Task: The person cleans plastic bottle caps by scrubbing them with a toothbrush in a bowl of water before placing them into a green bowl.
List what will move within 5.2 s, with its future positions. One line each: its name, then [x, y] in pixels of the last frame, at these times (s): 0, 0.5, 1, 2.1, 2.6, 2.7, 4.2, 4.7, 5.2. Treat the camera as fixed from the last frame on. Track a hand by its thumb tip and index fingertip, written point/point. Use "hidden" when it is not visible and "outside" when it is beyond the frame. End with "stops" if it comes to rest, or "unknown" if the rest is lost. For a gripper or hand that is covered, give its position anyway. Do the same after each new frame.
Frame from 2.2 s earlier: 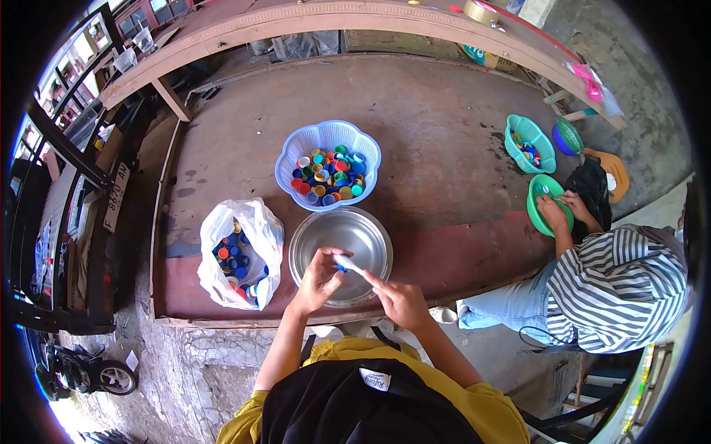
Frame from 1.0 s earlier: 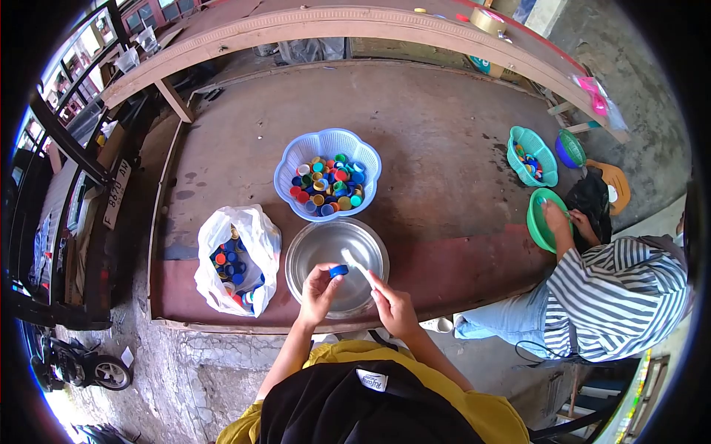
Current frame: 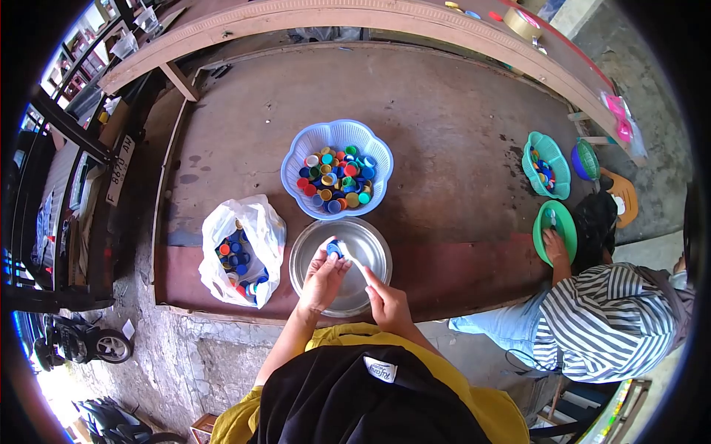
white and pink toothbrush: [360, 268] [362, 268] [360, 272] [385, 268] [365, 284] [362, 287] [382, 282] [359, 283] [353, 283]
blue bottle cap: [333, 250] [337, 256] [342, 259] [344, 267] [341, 278] [339, 279] [338, 276] [340, 267] [340, 264]
left hand: [331, 254]/[335, 245] [345, 257]/[343, 249] [348, 265]/[344, 260] [348, 275]/[344, 265] [346, 288]/[329, 259] [342, 290]/[325, 260] [329, 276]/[341, 264] [323, 261]/[345, 261] [324, 256]/[347, 262]
right hand: [370, 286]/[369, 262] [378, 289]/[366, 269] [377, 291]/[364, 272] [389, 282]/[383, 260] [375, 304]/[370, 282] [372, 306]/[367, 285] [388, 296]/[384, 279] [380, 298]/[366, 281] [376, 301]/[359, 284]

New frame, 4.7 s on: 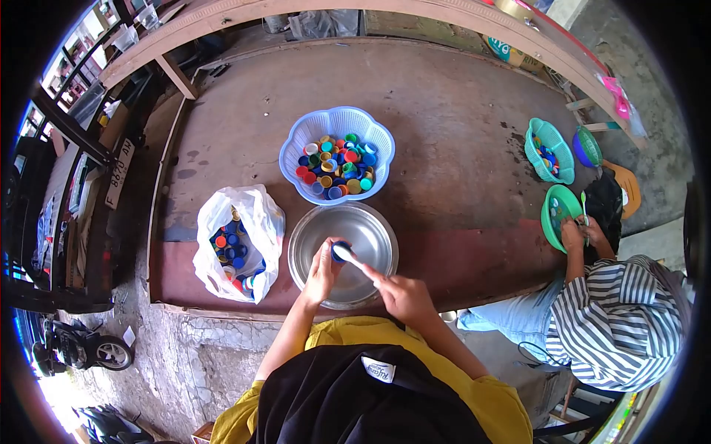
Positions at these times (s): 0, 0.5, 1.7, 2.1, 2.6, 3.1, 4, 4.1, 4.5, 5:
white and pink toothbrush: [362, 266] [356, 268] [385, 247] [369, 257] [355, 273] [349, 286] [380, 291] [384, 289] [395, 292] [396, 273]
white bottle cap with blue top: hidden hidden hidden hidden hidden hidden [250, 263] [285, 266] [342, 253] [340, 244]
red-orange bottle cap: hidden hidden hidden hidden hidden hidden hidden hidden [334, 274] [337, 257]
left hand: [322, 243]/[346, 244] [324, 238]/[349, 246] [325, 163]/[334, 163] [308, 256]/[324, 252] [251, 269]/[249, 259] [250, 292]/[249, 274] [259, 272]/[245, 258] [291, 274]/[280, 260] [346, 262]/[343, 247] [341, 252]/[338, 232]
right hand: [386, 283]/[370, 263] [382, 288]/[363, 269] [390, 269]/[388, 247] [378, 276]/[372, 255] [363, 294]/[359, 273] [357, 306]/[353, 284] [386, 312]/[385, 292] [390, 311]/[390, 289] [399, 313]/[401, 291] [399, 293]/[401, 270]

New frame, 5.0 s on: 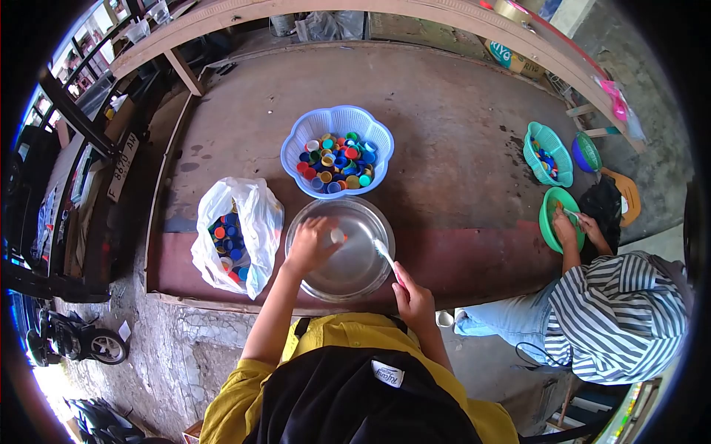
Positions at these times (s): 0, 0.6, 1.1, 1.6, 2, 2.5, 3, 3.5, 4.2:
white and pink toothbrush: [392, 264] [388, 261] [385, 262] [385, 263] [391, 258] [394, 262] [394, 261] [370, 265] [387, 256]
white bottle cap with blue top: [338, 235] [337, 257] [334, 253] [331, 239] [336, 247] [341, 246] [351, 234] [346, 243] [346, 249]
red-orange bottle cap: [329, 241] [334, 205] stops
left hand: [338, 243]/[336, 223] [336, 265]/[340, 222] [335, 264]/[334, 217] [334, 249]/[324, 195] [341, 251]/[342, 237] [346, 256]/[345, 239] [355, 246]/[353, 225] [352, 253]/[330, 211] [350, 259]/[322, 208]
right hand: [395, 285]/[397, 262] [393, 284]/[394, 262] [390, 284]/[390, 263] [389, 285]/[389, 263] [395, 282]/[396, 258] [397, 284]/[400, 260] [397, 284]/[399, 260] [382, 287]/[377, 264] [389, 271]/[386, 245]

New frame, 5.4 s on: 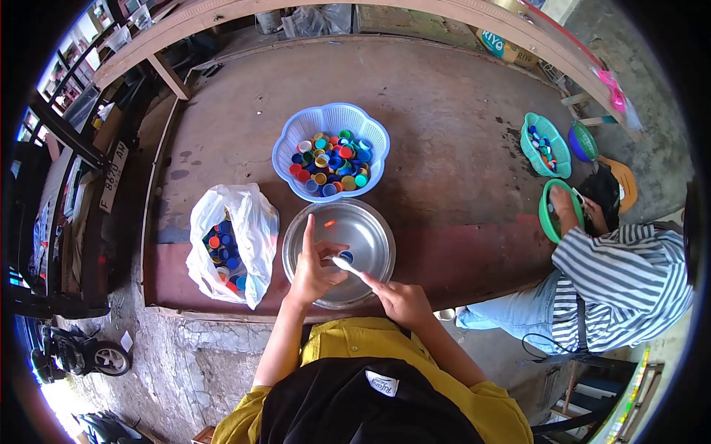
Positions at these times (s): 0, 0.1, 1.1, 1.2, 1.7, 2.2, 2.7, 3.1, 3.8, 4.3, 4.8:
white and pink toothbrush: [360, 274] [382, 263] [376, 261] [367, 263] [367, 265] [369, 263] [376, 257] [365, 274] [367, 278] [369, 271] [363, 272]
left hand: [344, 270]/[309, 216] [344, 270]/[309, 216] [344, 256]/[320, 222] [346, 258]/[324, 223] [341, 255]/[322, 222] [344, 260]/[321, 222] [349, 265]/[333, 236] [345, 266]/[322, 225] [346, 273]/[326, 224] [341, 272]/[317, 217] [340, 266]/[325, 214]

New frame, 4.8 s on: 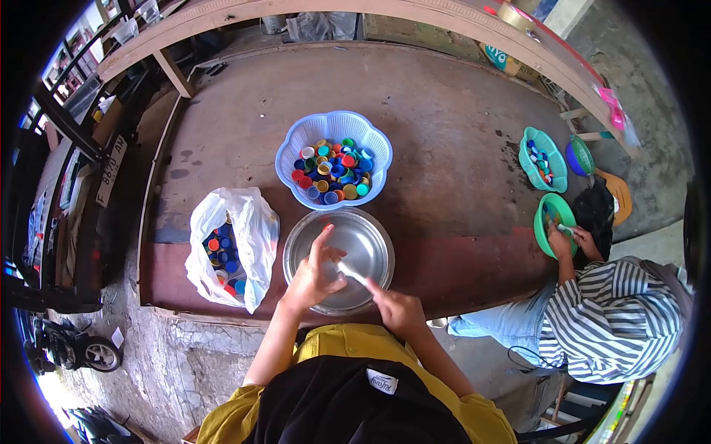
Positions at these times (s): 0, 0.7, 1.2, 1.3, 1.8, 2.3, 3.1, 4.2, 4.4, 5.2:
white and pink toothbrush: [364, 281] [362, 283] [370, 265] [367, 261] [375, 257] [382, 260] [390, 261] [358, 278] [383, 267] [363, 277]
white bottle cap with blue top: [341, 268] [333, 267] [345, 254] [344, 250] [337, 246] [336, 258] [345, 261] stops
left hand: [342, 275]/[329, 224] [336, 281]/[308, 223] [343, 263]/[323, 225] [343, 259]/[332, 235] [337, 256]/[336, 241] [327, 254]/[341, 255] [329, 254]/[352, 264] [330, 252]/[356, 264] [329, 251]/[354, 267] [335, 252]/[355, 273]
right hand: [378, 299]/[368, 280] [385, 286]/[377, 265] [378, 287]/[373, 264] [376, 284]/[373, 260] [378, 275]/[378, 252] [382, 278]/[383, 254] [390, 276]/[390, 253] [378, 292]/[373, 272] [384, 284]/[381, 262] [381, 293]/[367, 276]

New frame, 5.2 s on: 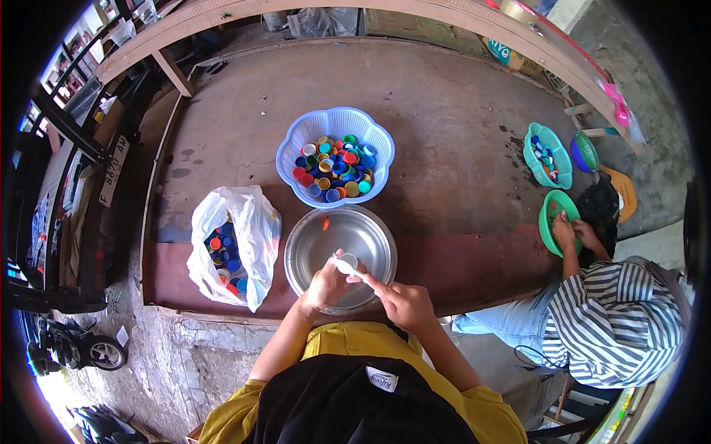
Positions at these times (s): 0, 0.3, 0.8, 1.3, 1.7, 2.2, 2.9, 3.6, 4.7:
white and pink toothbrush: [364, 276] [384, 264] [378, 274] [381, 255] [393, 253] [396, 257] [386, 274] [380, 290] [399, 280]
white bottle cap with blue top: [348, 263] [354, 263] [352, 258] [354, 141] stops
red-orange bottle cap: [325, 224] [325, 224] [325, 224] [325, 224] hidden hidden [333, 249] [334, 249] [340, 261]
left hand: [335, 251]/[356, 272] [343, 247]/[360, 271] [339, 248]/[362, 266] [336, 173]/[334, 165] [324, 232]/[321, 222] [325, 229]/[330, 222] [333, 250]/[335, 239] [331, 243]/[342, 245] [345, 265]/[347, 240]
right hand: [383, 293]/[368, 275] [403, 281]/[388, 265] [390, 290]/[383, 272] [388, 273]/[384, 252] [398, 272]/[396, 252] [402, 278]/[401, 257] [392, 295]/[392, 274] [381, 311]/[385, 290] [401, 301]/[406, 279]

